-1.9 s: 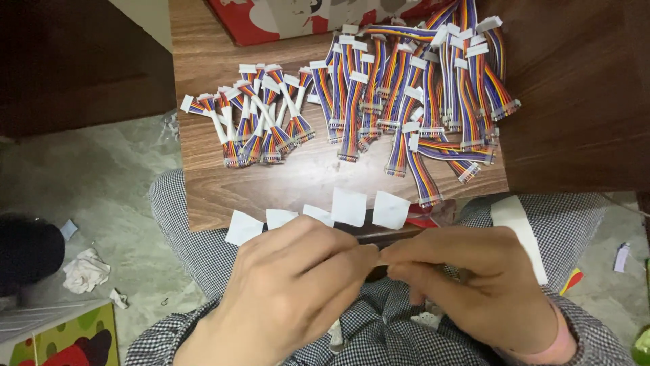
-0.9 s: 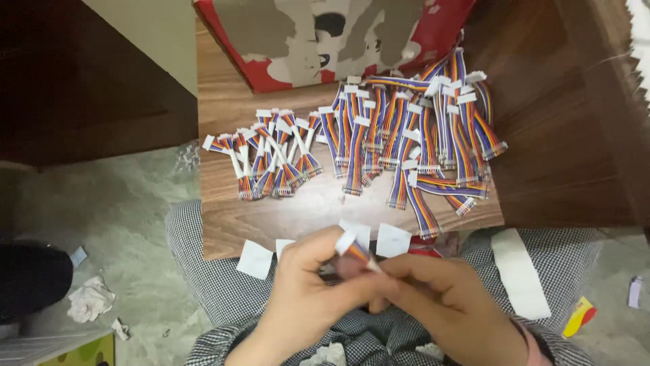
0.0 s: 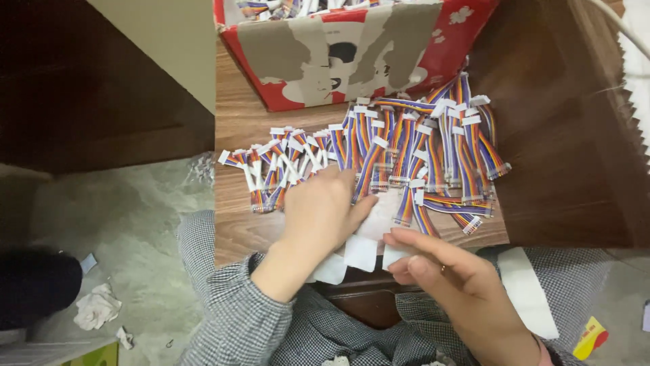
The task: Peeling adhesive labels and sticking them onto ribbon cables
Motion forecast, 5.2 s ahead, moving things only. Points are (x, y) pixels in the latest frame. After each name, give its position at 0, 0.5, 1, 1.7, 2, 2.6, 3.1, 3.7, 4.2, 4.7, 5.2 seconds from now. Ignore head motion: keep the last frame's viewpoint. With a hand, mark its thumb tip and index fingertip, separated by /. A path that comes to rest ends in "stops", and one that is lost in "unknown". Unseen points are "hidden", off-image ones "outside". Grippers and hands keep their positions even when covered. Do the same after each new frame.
rainbow ribbon cable: (368, 171) (402, 239) (368, 269) (372, 268) (376, 284) (379, 269) (368, 268) (368, 293) (374, 287) (376, 286) (390, 298)
white adhesive label: (266, 268) (266, 268) (266, 268) (264, 266) (333, 291) (367, 282) (357, 274) (364, 281) (370, 274) (376, 272) (387, 297)
left hand: (370, 199)/(345, 187) (422, 296)/(384, 273) (356, 274)/(380, 230) (250, 277)/(251, 274) (332, 291)/(321, 293) (369, 286)/(362, 280) (365, 282)/(351, 279) (364, 311)/(370, 292) (361, 319)/(356, 208) (364, 300)/(373, 280) (375, 306)/(383, 300)
right hand: (416, 266)/(396, 235) (406, 243)/(381, 230) (375, 285)/(357, 301) (382, 274)/(366, 280) (385, 286)/(365, 284) (388, 279)/(379, 263) (384, 287)/(374, 269) (386, 315)/(383, 306) (394, 305)/(401, 303) (394, 304)/(399, 300) (395, 313)/(382, 283)

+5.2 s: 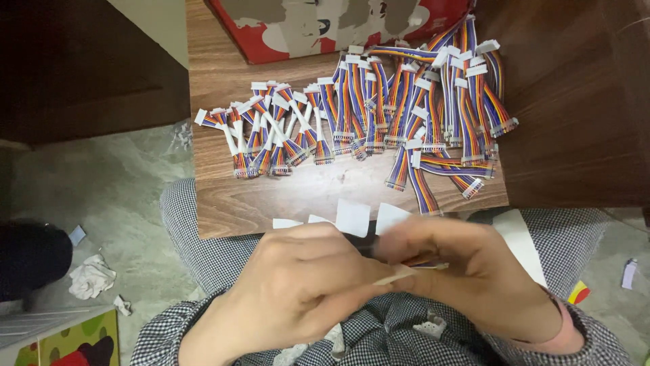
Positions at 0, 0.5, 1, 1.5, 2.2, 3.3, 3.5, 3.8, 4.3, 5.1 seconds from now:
rainbow ribbon cable: (396, 274) (379, 272) (382, 275) (379, 267) (376, 272) (268, 122) (274, 115) stops
rainbow ribbon cable: (454, 166) (454, 166) (454, 166) (454, 166) (454, 166) (454, 166) (454, 166) (454, 166) (456, 151) (399, 218)
white adhesive label: (394, 276) (376, 272) (382, 274) (376, 267) (375, 272) (286, 133) (274, 115) stops
left hand: (379, 285)/(389, 278) (373, 278)/(373, 266) (375, 278)/(380, 262) (382, 282)/(388, 259) (396, 301)/(356, 281) (280, 109)/(260, 109) (361, 153)/(349, 157) (443, 184)/(415, 161) (429, 190)/(411, 180) (410, 181)/(420, 162)
right hand: (399, 287)/(385, 255) (398, 286)/(392, 276) (395, 285)/(390, 272) (401, 273)/(398, 267) (387, 294)/(377, 282) (444, 237)/(419, 204) (475, 204)/(457, 183) (473, 202)/(462, 180) (453, 161)/(452, 145) (405, 226)/(395, 243)

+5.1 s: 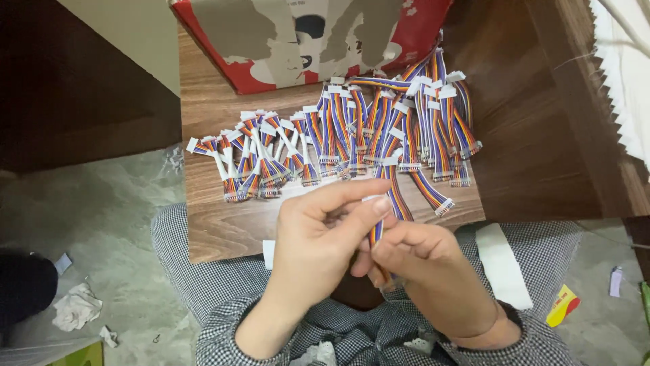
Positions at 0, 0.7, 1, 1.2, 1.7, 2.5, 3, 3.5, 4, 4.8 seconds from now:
rainbow ribbon cable: (377, 240) (382, 246) (368, 261) (400, 229) (365, 259) (350, 254) (343, 255) (354, 279) (368, 288) (361, 287)
white adhesive label: (269, 254) (269, 254) (269, 254) (275, 257) (307, 280) (332, 265) (335, 259) (346, 262) (365, 285) (360, 285)
left hand: (378, 208)/(388, 190) (377, 258)/(390, 232) (353, 272)/(354, 260) (260, 260)/(254, 289) (316, 288)/(311, 282) (341, 263)/(335, 269) (337, 236)/(329, 254) (338, 289)/(340, 290) (356, 306)/(346, 299) (347, 296)/(350, 285)
right hand: (379, 248)/(370, 264) (395, 251)/(387, 267) (377, 270)/(365, 277) (405, 238)/(387, 246) (367, 261)/(347, 268) (358, 266)/(343, 256) (356, 279)/(356, 266) (374, 293)/(367, 288) (377, 298)/(366, 280) (382, 297)/(370, 286)

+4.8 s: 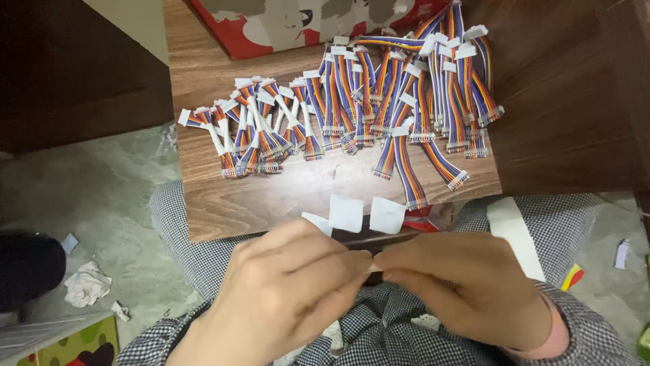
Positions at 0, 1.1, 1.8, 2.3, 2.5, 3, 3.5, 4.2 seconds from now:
rainbow ribbon cable: (374, 267) (371, 249) (249, 131) stops
rainbow ribbon cable: (405, 169) (405, 169) (431, 153) (384, 210) (365, 261) (391, 218) (381, 235) (353, 232)
white adhesive label: (374, 267) hidden (249, 131) stops
white adhesive label: (317, 223) (317, 223) (317, 223) (317, 223) (317, 223) (312, 240) (347, 254) (349, 249)
left hand: (358, 278)/(362, 267) (378, 257)/(387, 243) (306, 148)/(312, 131) (376, 218)/(382, 179) (369, 272)/(373, 260) (304, 249)/(307, 246) (339, 260)/(333, 227) (354, 246)/(344, 242)
right hand: (396, 278)/(383, 266) (383, 260)/(352, 228) (442, 175)/(439, 168) (400, 227)/(390, 239) (373, 269)/(363, 278) (399, 226)/(378, 220) (394, 234)/(377, 247) (384, 250)/(361, 240)

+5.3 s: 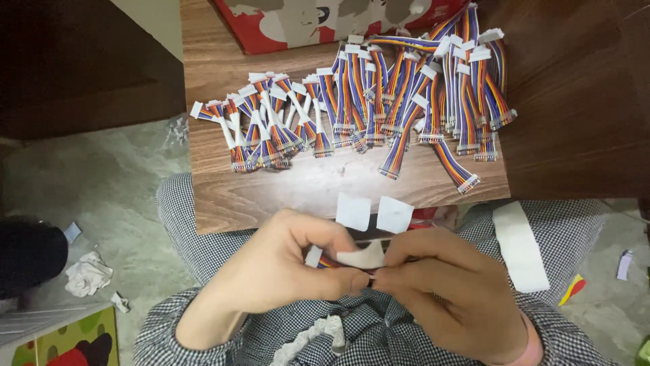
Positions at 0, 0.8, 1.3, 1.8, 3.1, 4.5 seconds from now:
rainbow ribbon cable: (366, 273) (368, 272) (374, 267) (371, 265) (364, 250) (257, 111)
white adhesive label: (362, 256) (367, 272) (372, 267) hidden hidden (257, 111)
left hand: (356, 288)/(357, 281) (360, 288)/(352, 280) (357, 283)/(364, 267) (368, 266)/(362, 260) (379, 258)/(388, 245) (380, 192)/(382, 149)
right hand: (391, 289)/(382, 283) (385, 301)/(378, 275) (382, 291)/(376, 270) (382, 273)/(378, 262) (380, 277)/(355, 249) (394, 229)/(380, 247)

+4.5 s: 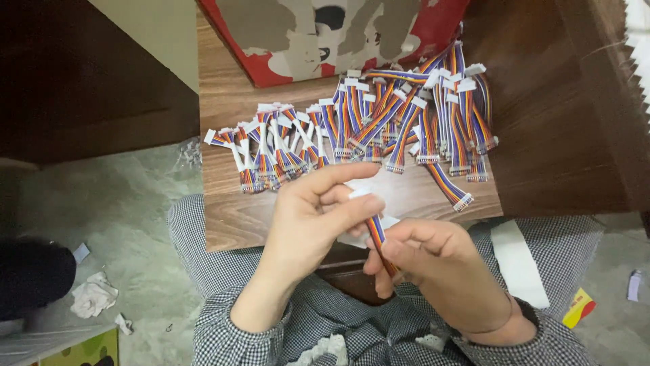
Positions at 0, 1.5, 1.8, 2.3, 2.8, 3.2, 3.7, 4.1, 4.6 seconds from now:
rainbow ribbon cable: (378, 234) (408, 233) (408, 230) (408, 240) (416, 232) (396, 243) (387, 242) (381, 239) (375, 277)
white adhesive label: (352, 236) (371, 237) (367, 243) (366, 243) (369, 227) (389, 256) (378, 251) (367, 247) (371, 258)
left hand: (372, 210)/(374, 171) (353, 239)/(360, 232) (349, 241)/(354, 236) (370, 252)/(373, 242) (351, 237)/(351, 240) (389, 267)/(383, 254) (383, 253)/(372, 252) (380, 247)/(365, 255) (357, 310)/(377, 283)
right hand: (387, 244)/(374, 261) (412, 241)/(397, 244) (413, 241)/(398, 230) (412, 252)/(394, 241) (420, 248)/(404, 239) (403, 267)/(392, 239) (396, 264)/(382, 244) (399, 259)/(394, 245) (393, 290)/(389, 279)

